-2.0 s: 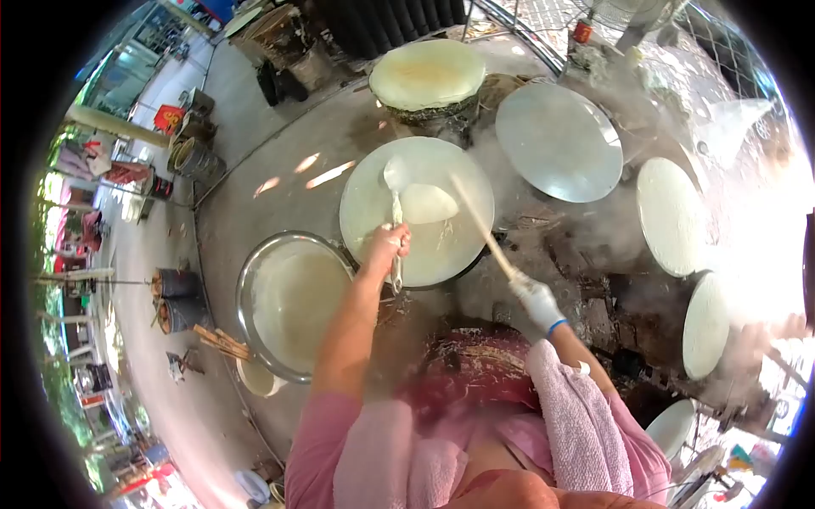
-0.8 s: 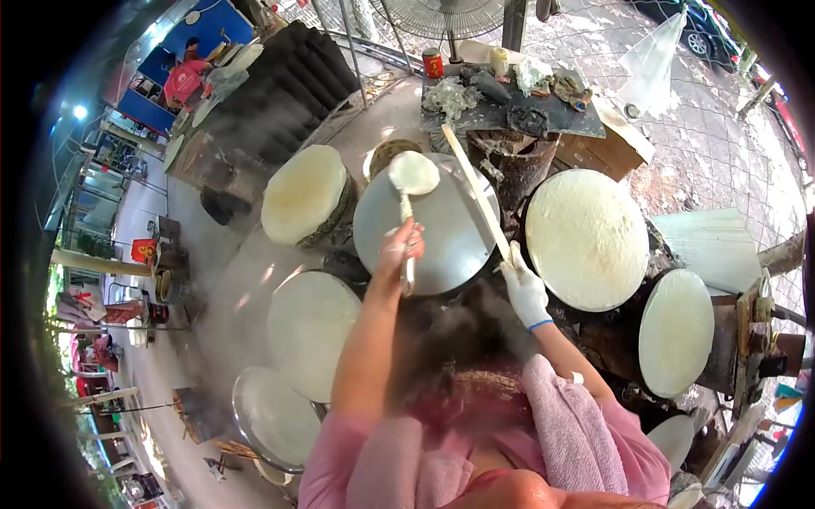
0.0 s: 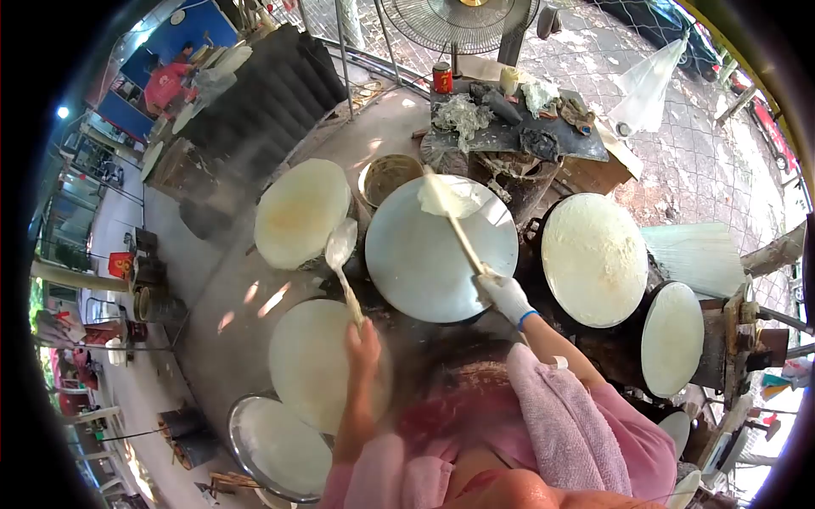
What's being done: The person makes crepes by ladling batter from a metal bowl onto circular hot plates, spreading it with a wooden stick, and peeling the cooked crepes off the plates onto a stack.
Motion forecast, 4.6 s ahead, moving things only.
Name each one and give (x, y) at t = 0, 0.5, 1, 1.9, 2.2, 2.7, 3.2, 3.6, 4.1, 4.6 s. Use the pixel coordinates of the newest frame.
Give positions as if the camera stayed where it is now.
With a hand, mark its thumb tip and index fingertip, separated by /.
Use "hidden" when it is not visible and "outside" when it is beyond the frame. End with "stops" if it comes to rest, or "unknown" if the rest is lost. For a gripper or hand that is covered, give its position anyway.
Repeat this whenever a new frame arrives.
metal ladle: (346, 286) (341, 330) (349, 345) (363, 332) (372, 288) (436, 333) (343, 361) (361, 373) (396, 375) (401, 379)
wooden spreading stick: (467, 248) (451, 231) (457, 195) (439, 243) (445, 215) (494, 270) (428, 289) (451, 295) (491, 243) (488, 201)
left hand: (366, 318)/(368, 325) (365, 359)/(370, 368) (382, 368)/(381, 375) (386, 354)/(384, 361) (387, 320)/(380, 326) (443, 374)/(436, 378) (366, 396)/(366, 403) (387, 406)/(389, 414) (430, 404)/(432, 410) (432, 406)/(432, 411)
right hand: (481, 279)/(480, 286) (493, 260)/(492, 260) (502, 219)/(496, 219) (491, 234)/(483, 236) (498, 219)/(491, 217) (535, 285)/(525, 283) (440, 329)/(448, 329) (480, 327)/(492, 329) (522, 272)/(529, 276) (506, 215)/(519, 196)

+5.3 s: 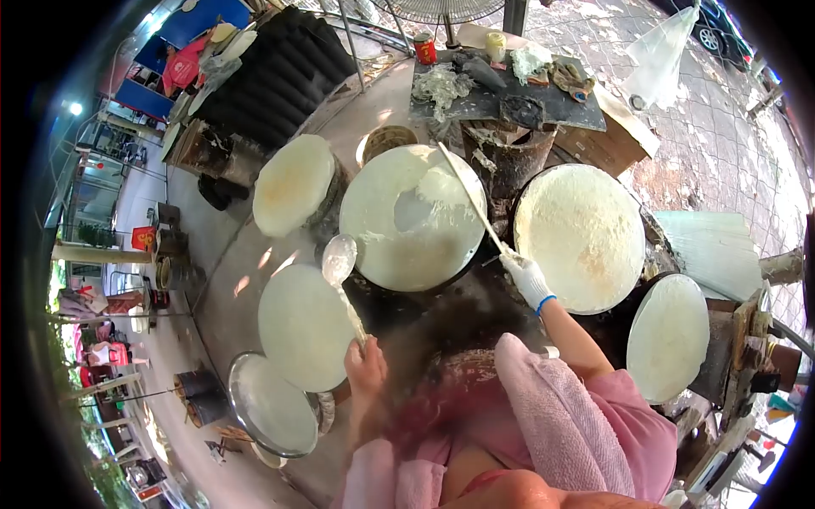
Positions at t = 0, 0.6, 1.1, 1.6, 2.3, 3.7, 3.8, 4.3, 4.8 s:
metal ladle: (346, 300) (352, 278) (378, 246) (367, 293) (387, 291) (251, 410) (252, 414) (252, 427) (254, 430)
wooden spreading stick: (481, 214) (458, 226) (442, 259) (384, 277) (525, 267) (171, 227) (149, 213) (310, 156) (319, 175)
thin round crepe: (579, 238) (579, 238) (579, 238) (579, 238) (582, 237) (308, 190) (269, 195) (288, 176) (293, 184)
left hand: (370, 337)/(375, 344) (371, 302)/(376, 311) (388, 259)/(387, 266) (363, 279)/(367, 284) (360, 315)/(377, 318) (257, 422)/(264, 420) (257, 426)/(264, 422) (257, 438)/(259, 435) (260, 442)/(264, 437)
right hand: (501, 257)/(500, 250) (491, 251)/(490, 246) (458, 318)/(465, 310) (401, 319)/(402, 314) (532, 306)/(562, 278) (193, 212)/(200, 203) (168, 203)/(178, 193) (295, 154)/(300, 151) (307, 178)/(321, 161)

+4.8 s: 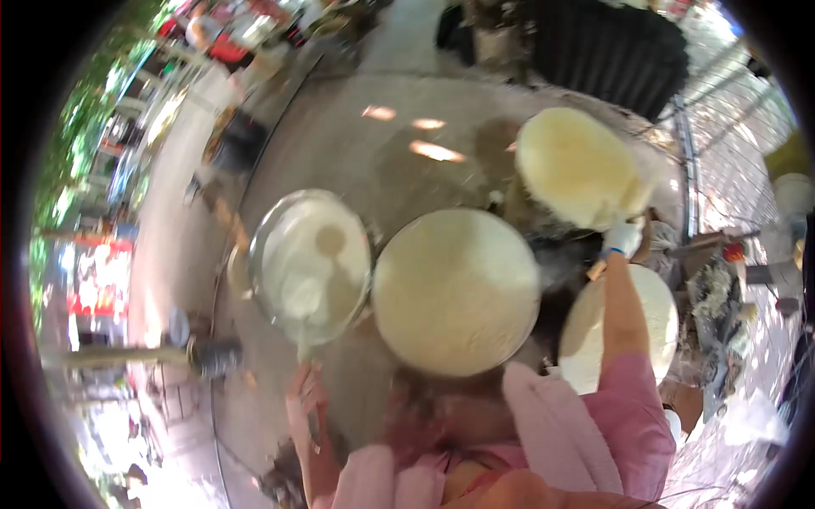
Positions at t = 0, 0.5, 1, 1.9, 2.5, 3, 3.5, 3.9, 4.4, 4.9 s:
metal ladle: (303, 346) (325, 283) (324, 329) (225, 340) (535, 507) (640, 507) (682, 462) (661, 437) (649, 431) (639, 450)
wooden spreading stick: (624, 223) (463, 327) (366, 373) (442, 428) outside outside (631, 493) (639, 491) (641, 490) (644, 479)
left hand: (299, 367)/(310, 366) (313, 299)/(315, 297) (322, 335)/(325, 349) (234, 360)/(247, 366) (522, 497)/outside outside (656, 476)/(659, 467) (638, 451)/(631, 446) (622, 450)/(616, 449) (615, 469)/(610, 470)
right hand: (618, 211)/(637, 217) (429, 397)/(448, 386) (369, 426)/(382, 412) (415, 473)/(433, 464) outside outside (605, 505)/(599, 502) (611, 507)/(612, 505) outside/(611, 506) (619, 506)/(616, 500)

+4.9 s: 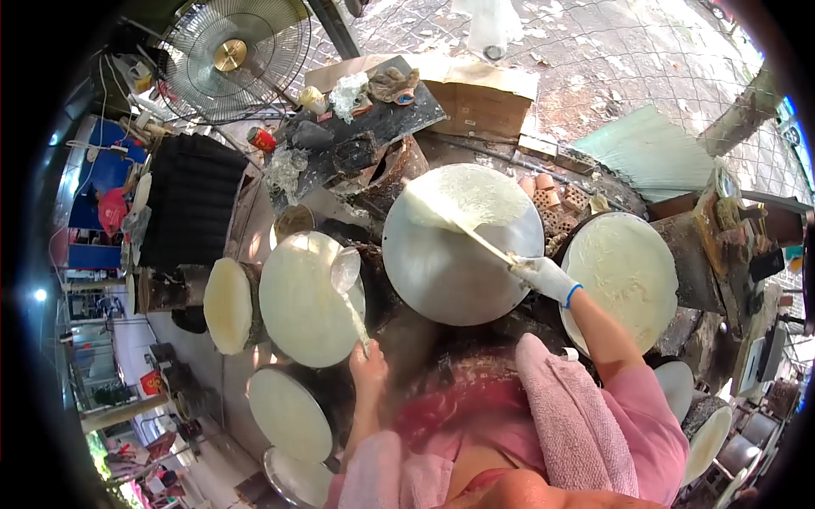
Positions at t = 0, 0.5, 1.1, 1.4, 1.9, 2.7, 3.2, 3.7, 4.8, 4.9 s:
metal ladle: (353, 310) (360, 326) (378, 266) (393, 319) (327, 313) (361, 353) (402, 341) (416, 337) (444, 271) (443, 278)
wooden spreading stick: (474, 235) (471, 254) (471, 227) (477, 288) (396, 297) (474, 299) (486, 303) (472, 225) (507, 297) (474, 312)
left hand: (373, 340)/(375, 347) (380, 351)/(382, 360) (382, 298)/(374, 303) (389, 354)/(382, 356) (335, 353)/(336, 358) (373, 392)/(374, 393) (413, 386)/(412, 387) (423, 381)/(422, 385) (452, 282)/(450, 291) (450, 286)/(452, 295)
right hand: (514, 271)/(512, 271) (524, 264)/(521, 264) (524, 243)/(521, 241) (535, 303)/(529, 299) (398, 323)/(403, 325) (481, 335)/(487, 337) (517, 342)/(531, 320) (504, 279)/(514, 262) (499, 349)/(500, 338) (471, 354)/(472, 344)

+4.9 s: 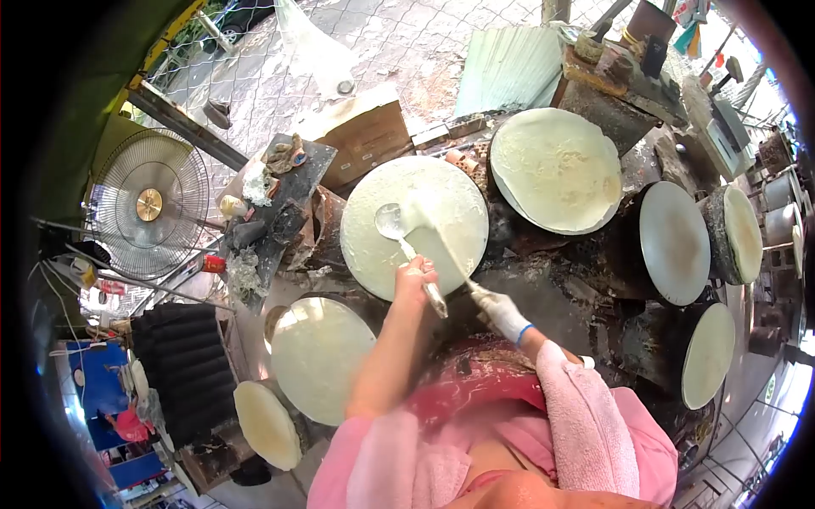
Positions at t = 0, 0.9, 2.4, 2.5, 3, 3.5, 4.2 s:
metal ladle: (407, 251) (466, 232) (619, 152) (631, 154) (636, 150) (584, 143) (501, 148)
wooden spreading stick: (452, 261) (637, 182) (787, 195) (767, 188) (732, 211) (631, 175) (603, 175)
thin round crepe: (556, 171) (560, 171) (773, 231) (754, 230) (745, 230) stops
left hand: (418, 253)/(424, 259) (445, 257)/(472, 257) (608, 158)/(621, 170) (620, 159)/(633, 170) (629, 161)/(635, 166) (578, 165)/(571, 156) (517, 178)/(515, 185)
right hand: (475, 294)/(472, 289) (625, 199)/(638, 199) (794, 214)/(794, 203) (780, 214)/(779, 204) (743, 238)/(746, 224) (642, 229)/(653, 212) (615, 206)/(620, 197)

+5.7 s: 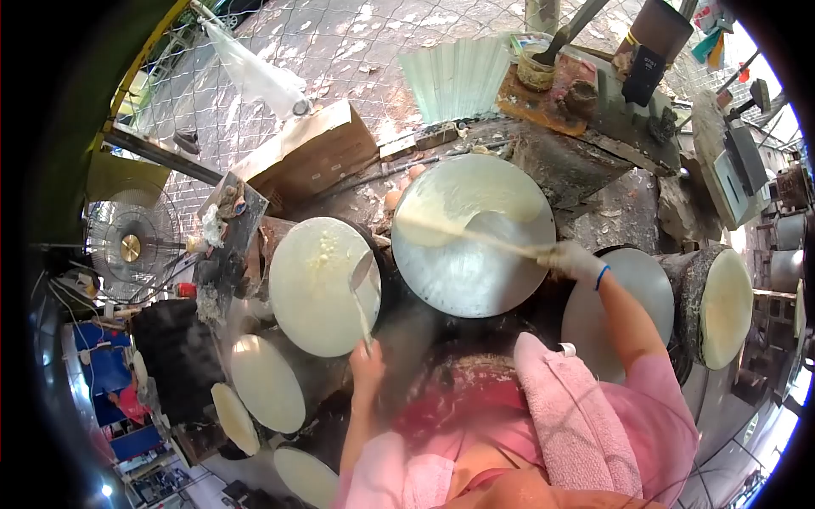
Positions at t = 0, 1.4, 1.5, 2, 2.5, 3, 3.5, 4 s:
metal ladle: (360, 309) (329, 310) (324, 316) (336, 332) (367, 347) (369, 355) (395, 343) (408, 323)
wooden spreading stick: (490, 241) (410, 280) (441, 279) (486, 282) (524, 255) (534, 204) (531, 298) (546, 292)
left hand: (375, 338)/(375, 346) (335, 345)/(335, 350) (330, 352)/(331, 355) (350, 366)/(350, 369) (387, 383)/(387, 383) (388, 386)/(389, 388) (409, 378)/(408, 381) (421, 357)/(417, 364)
right hand: (539, 259)/(530, 250) (409, 310)/(415, 315) (436, 317)/(445, 320) (491, 328)/(497, 331) (536, 304)/(539, 312) (549, 228)/(562, 212) (534, 339)/(533, 324) (552, 326)/(551, 312)

